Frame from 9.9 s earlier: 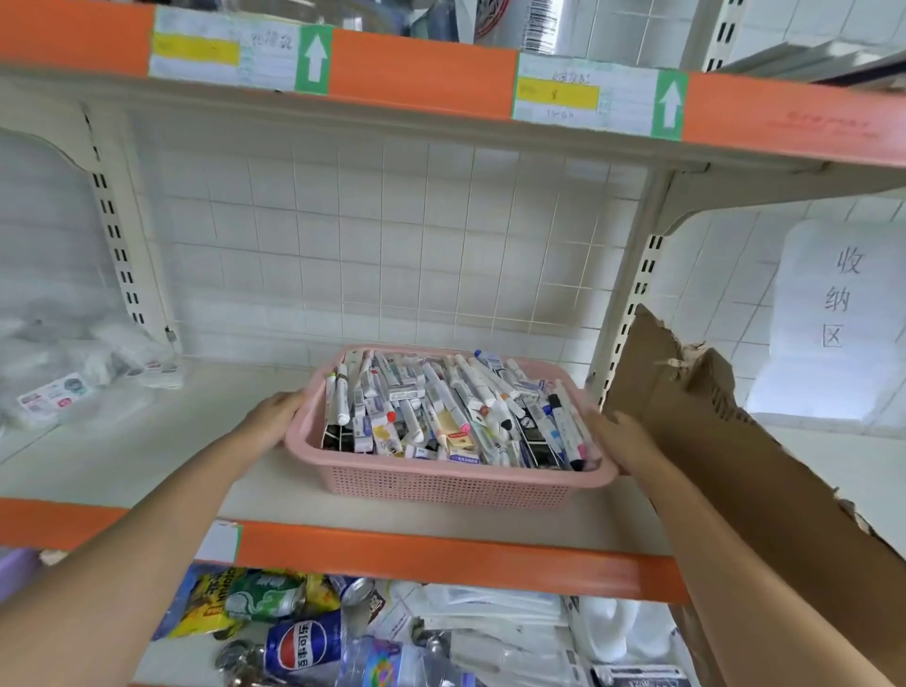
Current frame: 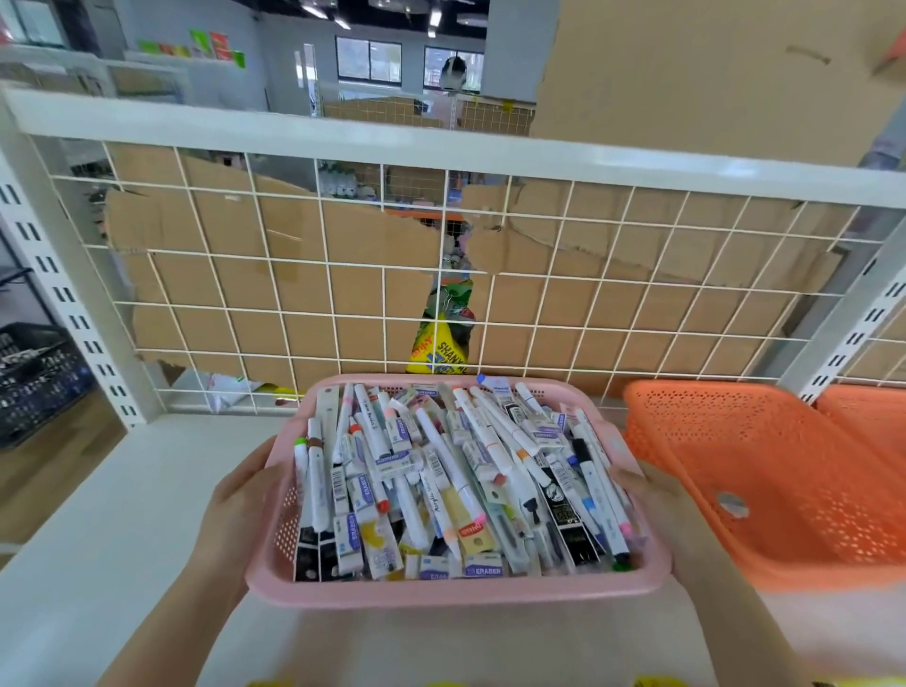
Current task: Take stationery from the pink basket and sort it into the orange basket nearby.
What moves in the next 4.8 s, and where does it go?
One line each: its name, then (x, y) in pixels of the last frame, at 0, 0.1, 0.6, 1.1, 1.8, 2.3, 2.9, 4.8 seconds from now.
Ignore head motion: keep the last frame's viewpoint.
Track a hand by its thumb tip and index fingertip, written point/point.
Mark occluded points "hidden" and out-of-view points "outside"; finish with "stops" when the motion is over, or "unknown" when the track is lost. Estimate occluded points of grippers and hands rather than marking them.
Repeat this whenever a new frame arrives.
bunch of white markers with orange tips: (498, 439) (498, 439) (498, 439) (507, 430) (573, 396) (616, 428) (632, 433) (748, 501)
small bunch of white markers: hidden hidden hidden (423, 421) (481, 426) (449, 402) (485, 381) (711, 496)

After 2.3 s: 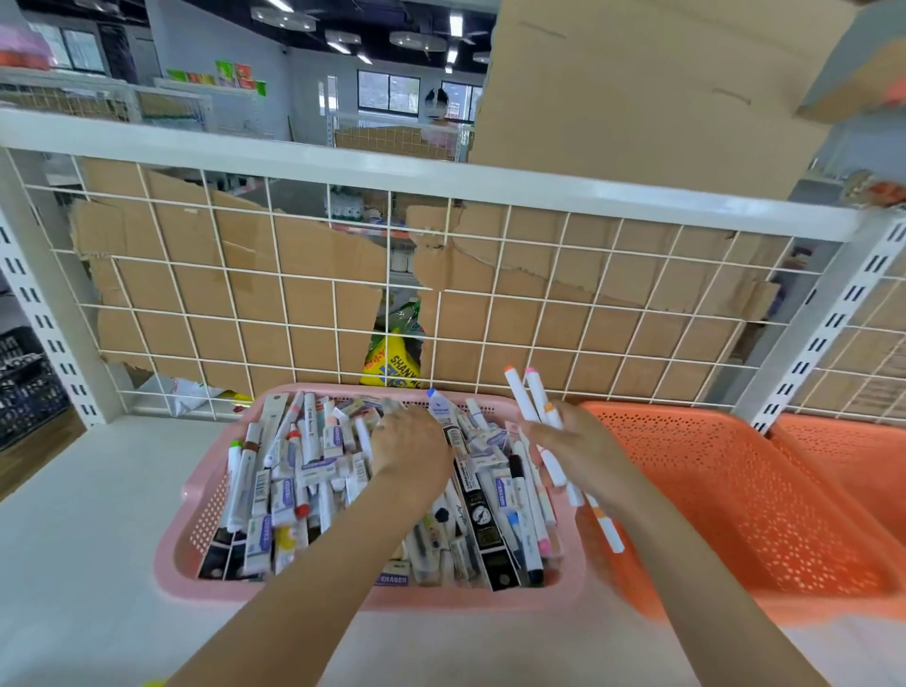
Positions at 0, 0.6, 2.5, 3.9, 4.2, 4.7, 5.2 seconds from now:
bunch of white markers with orange tips: (555, 446) (569, 452) (693, 528) stops
small bunch of white markers: (396, 414) (432, 395) (648, 522) stops
erasers in blue and white sleeves: hidden hidden hidden (488, 449) (499, 447) (536, 445) (806, 500)
erasers in blue and white sleeves: hidden hidden hidden hidden (330, 442) (326, 433) (462, 406)
left hand: (440, 435)/(408, 410) (433, 414)/(416, 410) (669, 487)/(674, 445) (366, 467)/(335, 436) (370, 472)/(345, 420) (347, 443)/(346, 404) (481, 428)/(485, 391)
right hand: (522, 423)/(520, 424) (533, 423)/(537, 432) (734, 468)/(719, 425) (462, 457)/(463, 424) (472, 453)/(474, 422) (515, 453)/(516, 428) (771, 510)/(777, 485)

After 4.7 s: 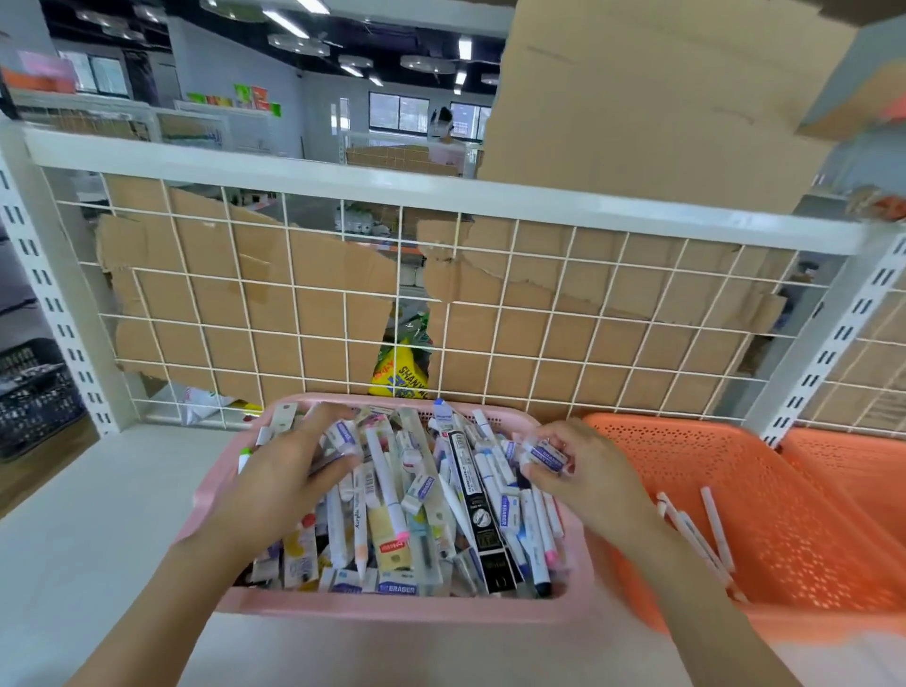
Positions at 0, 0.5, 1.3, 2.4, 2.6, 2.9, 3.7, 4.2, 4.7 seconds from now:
erasers in blue and white sleeves: (545, 456) (813, 514) outside outside stops
erasers in blue and white sleeves: (337, 441) (472, 415) outside hidden hidden hidden hidden hidden hidden
white markers with pink and black caps: hidden hidden hidden hidden hidden (550, 510) (537, 507) (532, 503) (541, 484)
white markers with pink tips: (386, 482) (386, 482) (386, 482) (386, 482) (386, 482) (386, 482) (386, 482) (387, 492) (377, 447)
long pink stationery packet: hidden hidden hidden hidden hidden hidden hidden (530, 486) (501, 505)
left hand: (357, 451)/(357, 413) (490, 437)/(494, 401) outside (622, 505)/(591, 455) (474, 529)/(480, 468) (375, 503)/(379, 456) (394, 484)/(383, 465) (393, 437)/(373, 415) (373, 422)/(377, 420)
right hand: (524, 464)/(525, 439) (785, 525)/(790, 499) outside unknown

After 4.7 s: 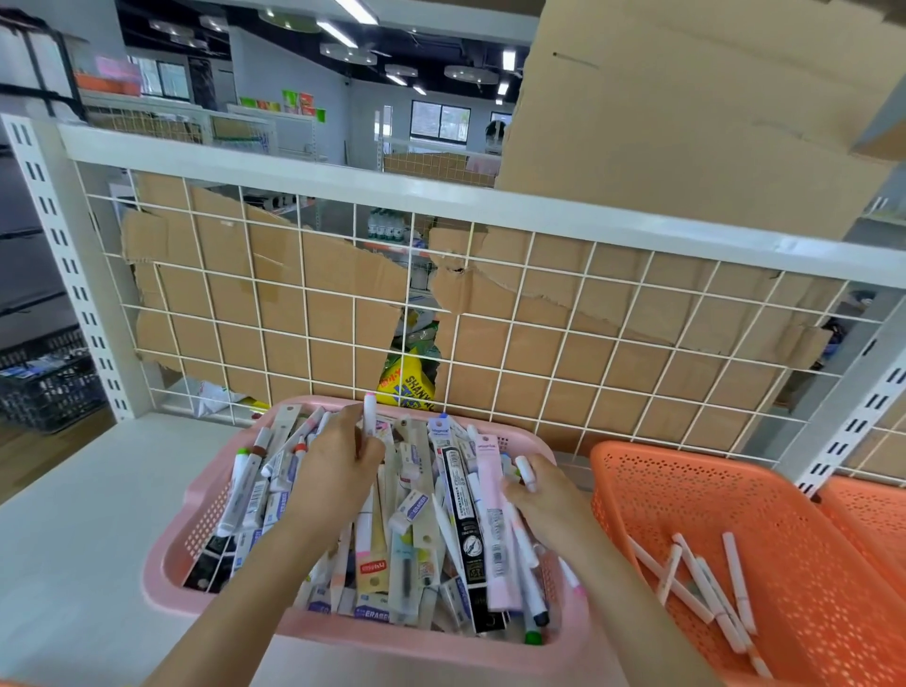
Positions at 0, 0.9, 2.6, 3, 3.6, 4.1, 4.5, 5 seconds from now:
white markers with pink and black caps: (541, 513) (555, 493) (777, 608) stops
white markers with pink tips: (367, 460) (421, 486) (715, 620) stops
small sleeved erasers: hidden hidden hidden hidden (415, 506) (413, 503) (419, 456) (418, 441)
small sleeved erasers: hidden hidden hidden hidden hidden (353, 464) (346, 457) (363, 489)
left hand: (368, 432)/(372, 431) (454, 498)/(428, 492) (704, 509)/(684, 460) (430, 546)/(421, 497) (296, 488)/(300, 442) (359, 463)/(370, 446) (361, 454)/(376, 435) (365, 502)/(394, 478)
right hand: (505, 470)/(502, 470) (523, 482)/(535, 490) (849, 552)/(845, 502) unknown

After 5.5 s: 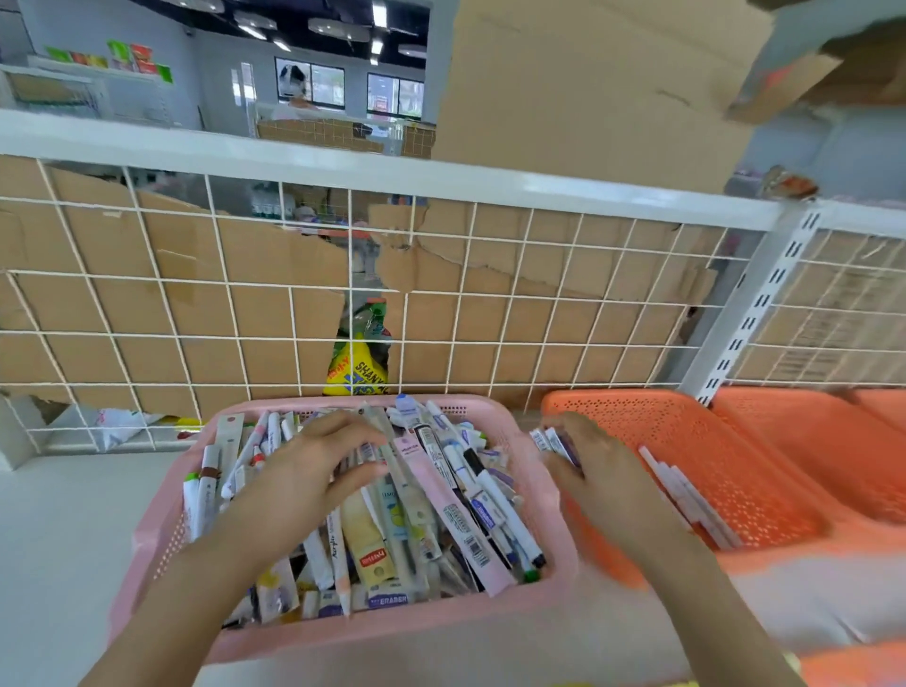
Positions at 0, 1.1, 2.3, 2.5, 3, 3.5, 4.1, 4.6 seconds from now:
small sleeved erasers: (555, 446) outside outside outside hidden hidden hidden hidden
small sleeved erasers: (361, 459) (753, 504) (829, 494) (829, 494) hidden hidden hidden hidden
white marker with black cap: (498, 503) (498, 503) (498, 503) (498, 503) (498, 503) (498, 503) (484, 496) (481, 492)
left hand: (388, 466)/(391, 441) (833, 524)/(807, 499) (784, 498)/(728, 465) (740, 546)/(697, 496) (533, 624)/(513, 572) (337, 552)/(335, 504) (338, 473)/(314, 445) (306, 465)/(295, 451)
right hand: (543, 445)/(535, 417) outside outside outside (854, 574)/(843, 518) (550, 483)/(533, 446) (449, 473)/(464, 449) (453, 461)/(472, 472)

